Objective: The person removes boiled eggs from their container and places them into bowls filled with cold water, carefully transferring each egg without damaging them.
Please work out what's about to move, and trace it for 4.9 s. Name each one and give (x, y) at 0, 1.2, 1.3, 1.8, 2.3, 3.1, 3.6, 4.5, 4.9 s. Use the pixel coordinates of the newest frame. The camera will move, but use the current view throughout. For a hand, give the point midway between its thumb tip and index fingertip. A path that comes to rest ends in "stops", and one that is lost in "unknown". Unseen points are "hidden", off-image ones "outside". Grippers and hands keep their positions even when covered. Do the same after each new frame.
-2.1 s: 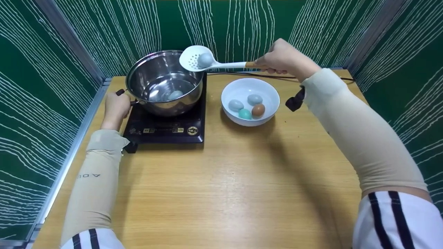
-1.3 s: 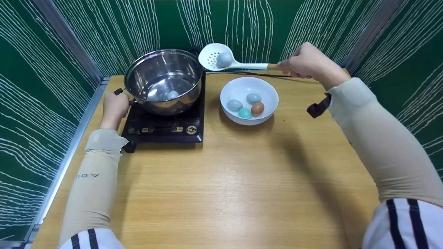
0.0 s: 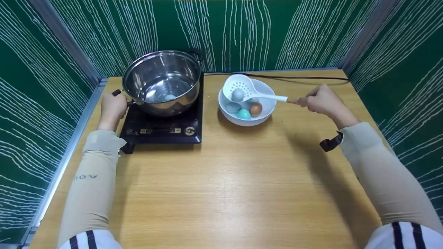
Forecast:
white slotted spoon with wooden handle: (261, 95) (262, 85) (262, 83) (263, 70) (251, 55) (225, 51) (209, 55) (203, 58) (200, 65)
pale blue-grey egg: (238, 95) (238, 112) stops
right hand: (307, 102) (311, 94) (311, 93) (312, 83) (303, 68) (276, 58) (256, 58) (236, 54) (231, 55)

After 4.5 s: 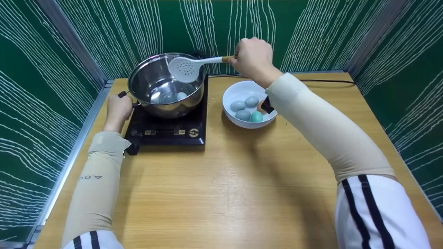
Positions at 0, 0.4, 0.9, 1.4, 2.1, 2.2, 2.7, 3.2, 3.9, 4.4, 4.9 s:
white slotted spoon with wooden handle: (208, 61) (205, 67) (200, 79) (187, 93) (175, 92) (175, 90) (181, 80) (186, 78) (195, 76) (203, 74) (219, 71)
pale blue-grey egg: (181, 96) (181, 96) hidden hidden (146, 91) (145, 88) (149, 77) (152, 71) (160, 73) (175, 71) (204, 66)
right hand: (240, 57) (236, 58) (225, 57) (216, 79) (213, 84) (213, 83) (219, 76) (225, 76) (237, 77) (247, 75) (265, 74)

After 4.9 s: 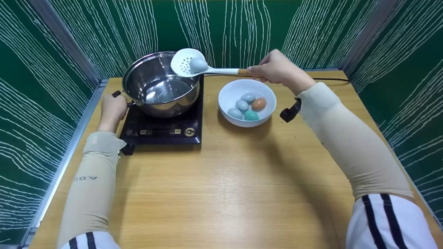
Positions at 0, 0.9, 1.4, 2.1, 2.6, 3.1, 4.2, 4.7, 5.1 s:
white slotted spoon with wooden handle: (214, 71) (239, 73) (249, 82) (259, 92) (265, 96) (263, 92) (285, 79) (302, 87) (304, 93)
pale blue-grey egg: (198, 65) (223, 67) (234, 76) (242, 87) (238, 99) (236, 112) stops
right hand: (259, 73) (286, 77) (293, 88) (303, 100) (307, 103) (306, 102) (320, 101) (329, 108) (329, 112)

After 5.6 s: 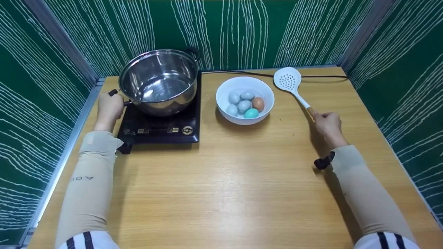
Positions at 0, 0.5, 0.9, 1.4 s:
right hand: (324, 112) (320, 115) (316, 119) (312, 121)

